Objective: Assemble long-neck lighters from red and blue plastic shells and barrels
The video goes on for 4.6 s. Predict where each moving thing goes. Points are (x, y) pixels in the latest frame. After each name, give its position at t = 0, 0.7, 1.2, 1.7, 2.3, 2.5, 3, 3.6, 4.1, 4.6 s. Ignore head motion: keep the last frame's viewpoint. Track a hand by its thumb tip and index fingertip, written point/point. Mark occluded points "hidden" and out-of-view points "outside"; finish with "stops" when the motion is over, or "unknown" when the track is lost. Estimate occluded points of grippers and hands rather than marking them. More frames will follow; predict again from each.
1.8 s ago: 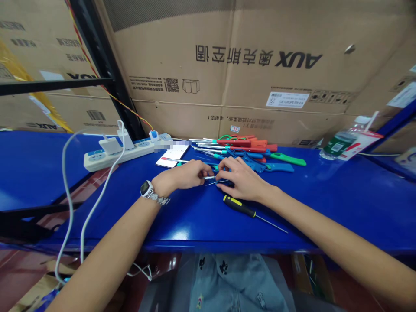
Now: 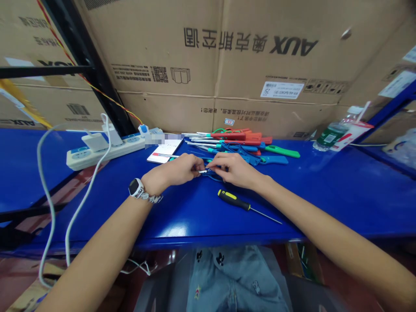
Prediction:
partly assembled blue lighter with metal barrel: (207, 173) (206, 174) (206, 174) (206, 172) (206, 173) (206, 173) (208, 174) (210, 173) (220, 174) (216, 174)
left hand: (197, 173)/(201, 176) (197, 174)/(201, 177) (197, 175)/(200, 176) (193, 175)/(197, 173) (195, 175)/(197, 173) (195, 175)/(197, 173) (196, 175)/(198, 175) (205, 173)/(205, 173) (215, 175)/(218, 172) (201, 176)/(210, 170)
right hand: (213, 168)/(206, 172) (210, 172)/(208, 175) (206, 173)/(209, 176) (210, 174)/(214, 178) (213, 175)/(216, 178) (212, 177)/(214, 180) (214, 178)/(209, 170) (211, 174)/(211, 176) (230, 171)/(226, 172) (226, 172)/(221, 170)

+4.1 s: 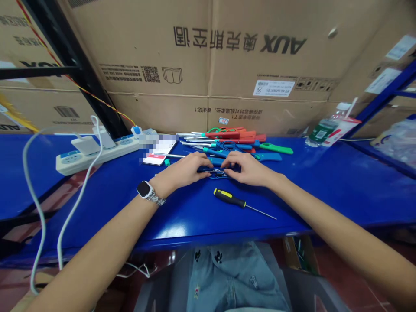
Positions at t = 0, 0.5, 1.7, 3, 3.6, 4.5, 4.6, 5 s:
partly assembled blue lighter with metal barrel: (216, 173) (212, 174) (204, 171) (202, 169) (204, 172) (217, 173) stops
left hand: (211, 175)/(214, 171) (197, 176)/(206, 169) (198, 170)/(198, 171) (192, 168)/(196, 172) (197, 172)/(199, 174) (213, 170)/(215, 174) (213, 171)/(214, 174) (213, 171)/(211, 175)
right hand: (226, 170)/(222, 171) (222, 171)/(217, 170) (208, 172)/(208, 174) (207, 170)/(202, 174) (214, 171)/(202, 175) (225, 170)/(222, 172) stops

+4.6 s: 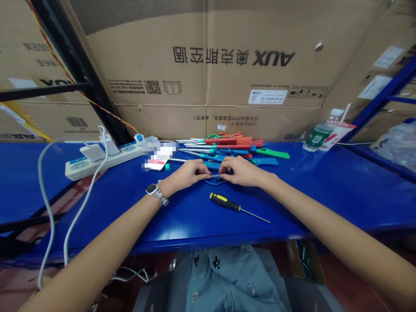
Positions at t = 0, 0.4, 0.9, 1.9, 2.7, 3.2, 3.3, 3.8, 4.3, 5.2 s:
partly assembled blue lighter with metal barrel: (214, 178) (214, 178) (215, 178) (216, 178) (216, 179) (216, 179) (216, 179) (216, 178) (218, 178) (225, 177)
left hand: (210, 175)/(211, 178) (210, 176)/(208, 179) (211, 175)/(209, 179) (211, 175)/(209, 179) (211, 175)/(209, 180) (211, 175)/(209, 180) (211, 175)/(209, 180) (211, 176)/(209, 180) (210, 177)/(208, 180) (215, 176)/(221, 179)
right hand: (222, 175)/(220, 177) (221, 175)/(220, 176) (222, 174)/(223, 177) (225, 174)/(223, 176) (227, 173)/(226, 176) (223, 172)/(223, 175) (221, 175)/(223, 175) (224, 172)/(223, 176) (230, 182)/(223, 179) (235, 176)/(227, 175)

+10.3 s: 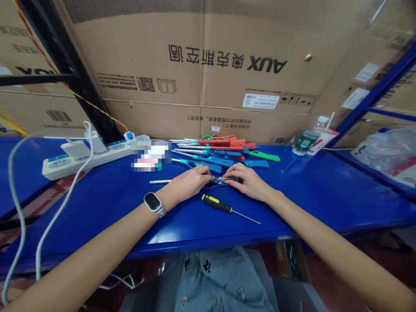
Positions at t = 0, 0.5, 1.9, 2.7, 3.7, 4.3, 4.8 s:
left hand: (210, 180)/(216, 181) (210, 181)/(216, 183) (219, 188)/(223, 178) (218, 187)/(223, 180) (214, 180)/(217, 184) (211, 190)/(217, 186) (214, 188)/(215, 184)

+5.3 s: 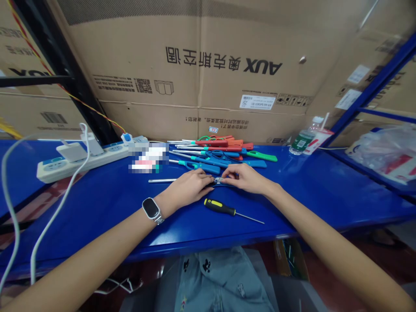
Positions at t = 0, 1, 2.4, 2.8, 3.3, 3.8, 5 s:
left hand: (212, 188)/(213, 183) (215, 179)/(215, 177) (215, 186)/(220, 184) stops

